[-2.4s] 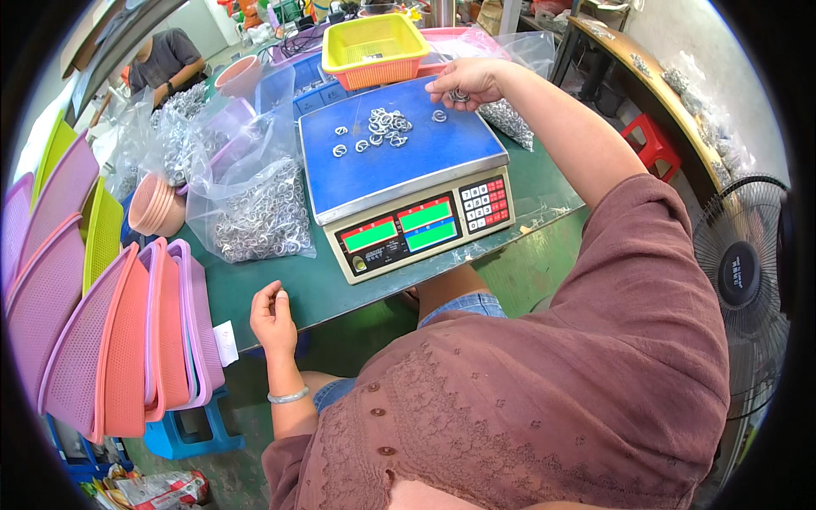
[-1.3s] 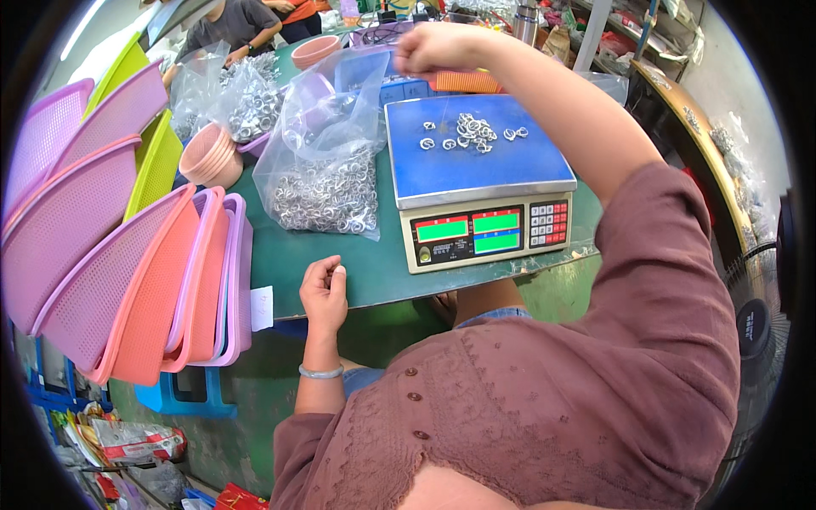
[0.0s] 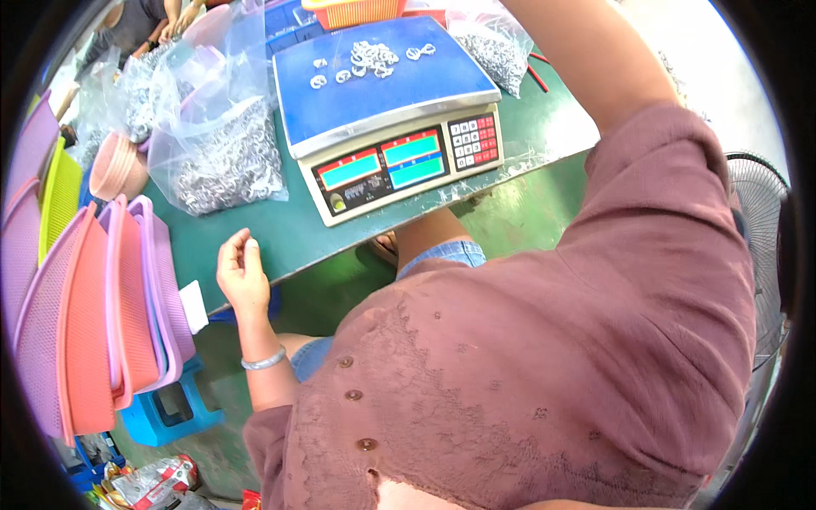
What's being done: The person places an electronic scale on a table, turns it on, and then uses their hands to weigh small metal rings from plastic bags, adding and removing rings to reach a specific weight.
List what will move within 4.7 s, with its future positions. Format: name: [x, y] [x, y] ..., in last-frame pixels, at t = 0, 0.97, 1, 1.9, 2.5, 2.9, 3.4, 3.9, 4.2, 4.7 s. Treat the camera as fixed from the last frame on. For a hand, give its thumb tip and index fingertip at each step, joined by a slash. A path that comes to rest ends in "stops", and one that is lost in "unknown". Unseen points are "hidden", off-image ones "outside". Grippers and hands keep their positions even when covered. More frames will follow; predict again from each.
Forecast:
small bunch of silver metal rings: [325, 75] [325, 75] [325, 75] [325, 75] [314, 76] [307, 74] [308, 69] [319, 81] [311, 86] [252, 200]
pair of silver metal rings: [420, 51] [420, 51] [420, 51] [420, 51] [417, 53] [416, 54] [411, 34] [379, 32] [314, 67] hidden
left hand: [250, 243]/[248, 233] [266, 212]/[267, 206] [267, 210]/[269, 204] [312, 92]/[308, 55] [313, 85]/[317, 74] [311, 83]/[312, 79] [312, 48]/[321, 54] [324, 60]/[331, 64] [280, 47]/[318, 48] [257, 175]/[263, 166]
right hand: outside [503, 93]/[492, 91] [503, 94]/[491, 92] [427, 51]/[410, 36] [435, 54]/[416, 42] [425, 56]/[412, 51] [415, 39]/[403, 34] [381, 38]/[367, 33] [319, 63]/[296, 65] [502, 47]/[495, 48]

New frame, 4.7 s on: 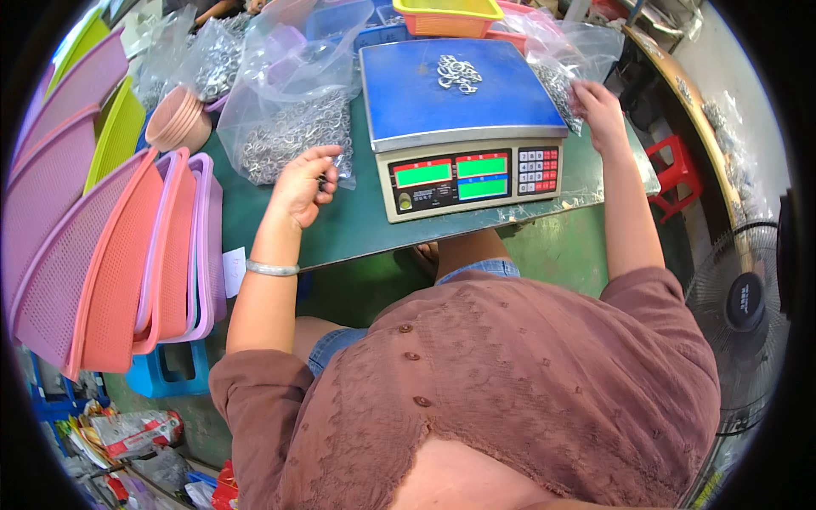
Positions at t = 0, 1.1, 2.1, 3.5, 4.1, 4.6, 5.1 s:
small bunch of silver metal rings: [321, 181] [385, 169] [384, 160] [358, 169] [354, 177] [375, 201] [366, 202]
left hand: [331, 159]/[338, 151] [391, 160]/[407, 150] [389, 154]/[406, 135] [375, 161]/[386, 149] [372, 167]/[385, 160] [384, 190]/[405, 179] [375, 188]/[386, 165]
right hand: [576, 87]/[569, 87] [577, 117]/[559, 120] [572, 116]/[555, 119] [560, 110]/[536, 117] [556, 123]/[542, 125] [570, 124]/[553, 125] [580, 129]/[559, 126]

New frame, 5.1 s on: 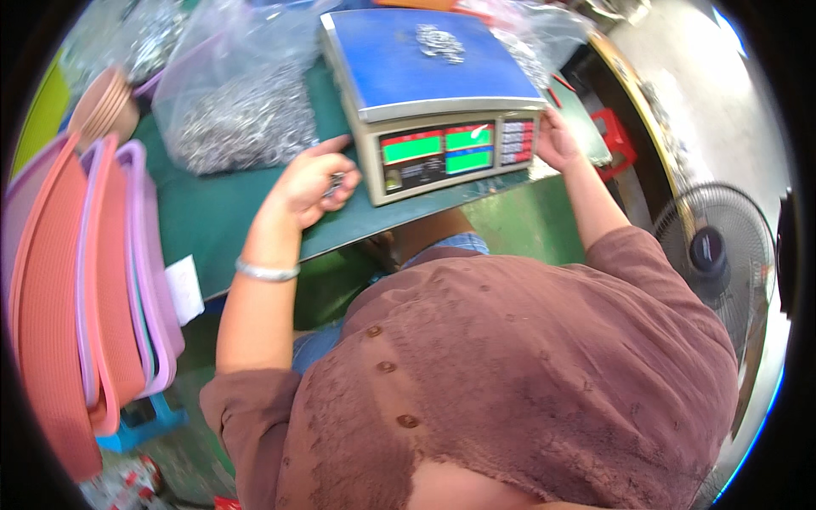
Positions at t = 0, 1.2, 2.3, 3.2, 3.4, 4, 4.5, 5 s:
small bunch of silver metal rings: [334, 184] [290, 188] [288, 188] [313, 163] [337, 149] [349, 142] [349, 143] [352, 136]
left hand: [349, 165]/[353, 141] [300, 161]/[311, 139] [295, 162]/[310, 139] [327, 145]/[329, 131] [346, 132]/[349, 110] [362, 133]/[374, 114] [361, 132]/[370, 131] [363, 129]/[369, 106]
right hand: [546, 105]/[524, 102] [521, 161]/[517, 113] [522, 157]/[520, 111] [543, 83]/[505, 88] stops

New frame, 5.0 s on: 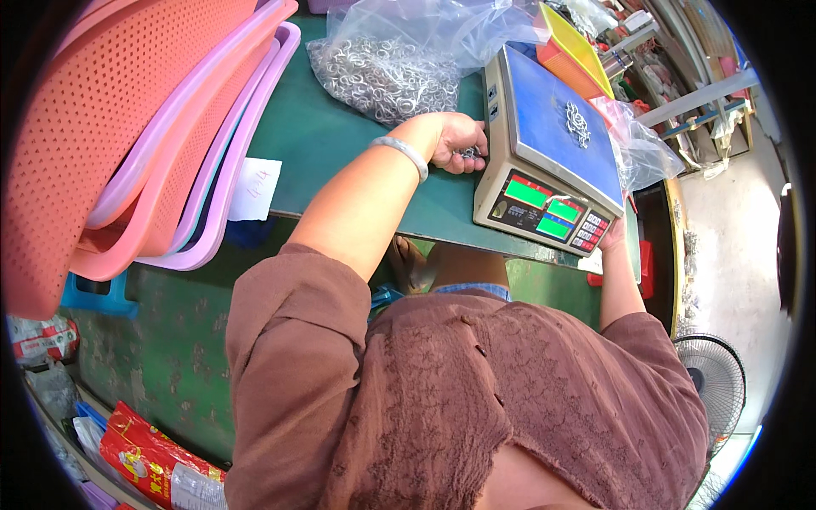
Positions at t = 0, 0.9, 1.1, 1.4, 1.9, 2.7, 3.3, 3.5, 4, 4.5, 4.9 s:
small bunch of silver metal rings: [468, 153] [449, 143] [448, 145] [446, 143] [445, 144] [439, 139] stops
left hand: [485, 154]/[492, 138] [470, 144]/[481, 128] [466, 144]/[480, 135] [466, 145]/[478, 134] [466, 143]/[474, 137] [456, 137]/[468, 131] [452, 134]/[464, 129] stops
right hand: [623, 192]/[594, 185] [617, 191]/[591, 184] [617, 192]/[591, 183] [616, 192]/[589, 183] [613, 192]/[588, 184] [609, 199]/[584, 188] [608, 200]/[589, 194] [611, 206]/[591, 197] [601, 232]/[595, 201] [598, 240]/[595, 201] [596, 243]/[595, 201]

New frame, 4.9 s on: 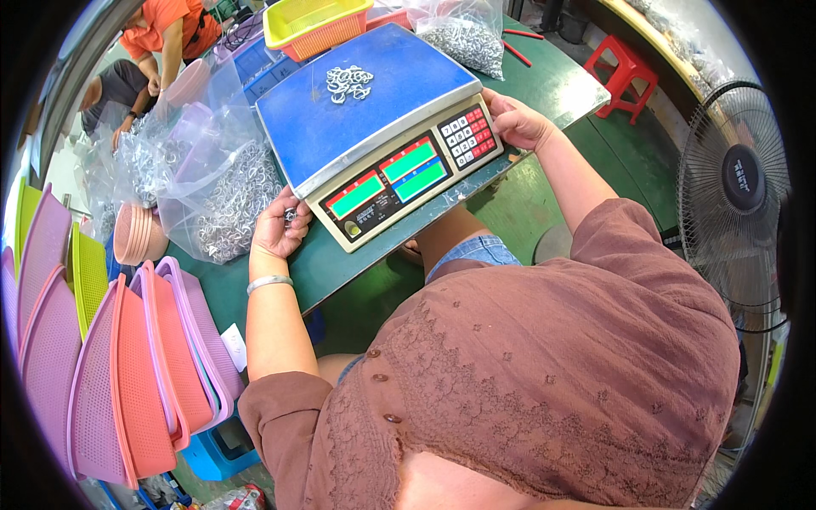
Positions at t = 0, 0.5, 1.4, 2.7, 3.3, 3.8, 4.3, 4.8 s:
pile of silver metal rings: [349, 84] [349, 84] [349, 84] [349, 84] [349, 84] [340, 84] [341, 83] [251, 143]
small bunch of silver metal rings: [289, 215] hidden hidden [306, 207] [308, 208] [291, 243] [291, 238] [292, 228]
right hand: [497, 130]/[459, 94] [491, 135]/[459, 97] [493, 146]/[469, 86] [499, 98]/[470, 92] [485, 57]/[476, 59] [335, 100]/[332, 75] [333, 87]/[334, 75] [241, 157]/[250, 146]

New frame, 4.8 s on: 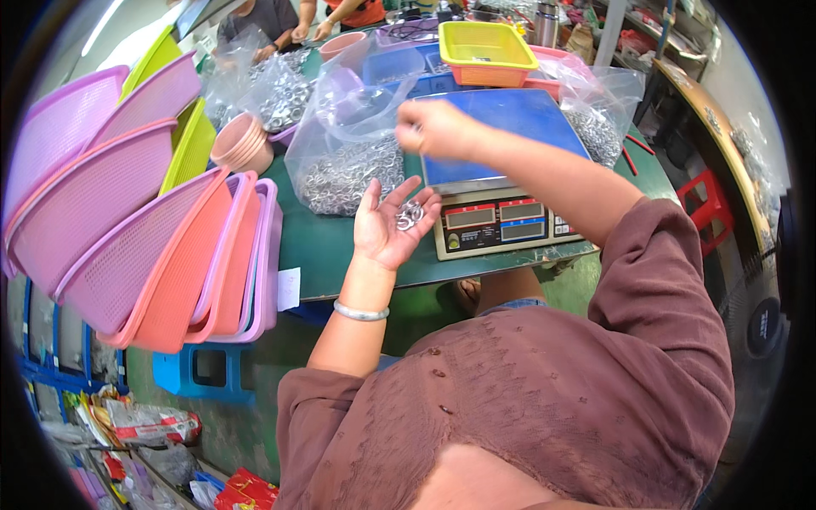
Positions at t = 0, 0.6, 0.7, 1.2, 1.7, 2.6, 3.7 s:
electronic scale with blue platform: [502, 168] [502, 168] [502, 168] [502, 168] [502, 168] [501, 166] [336, 347]
pile of silver metal rings: [416, 129] [359, 181] [366, 150] hidden hidden hidden hidden
small bunch of silver metal rings: [408, 214] [361, 196] [368, 161] hidden hidden hidden hidden
left hand: [381, 182]/[415, 177] [337, 157]/[355, 147] [348, 121]/[363, 118] [343, 67]/[337, 71] [309, 70]/[304, 70] [424, 127]/[449, 144] [266, 490]/[242, 428]
right hand: [400, 135]/[408, 131] [372, 179]/[364, 155] [423, 135]/[417, 112] [588, 115]/[585, 119] [575, 128]/[566, 144] [573, 123]/[552, 139] [414, 42]/[392, 73]

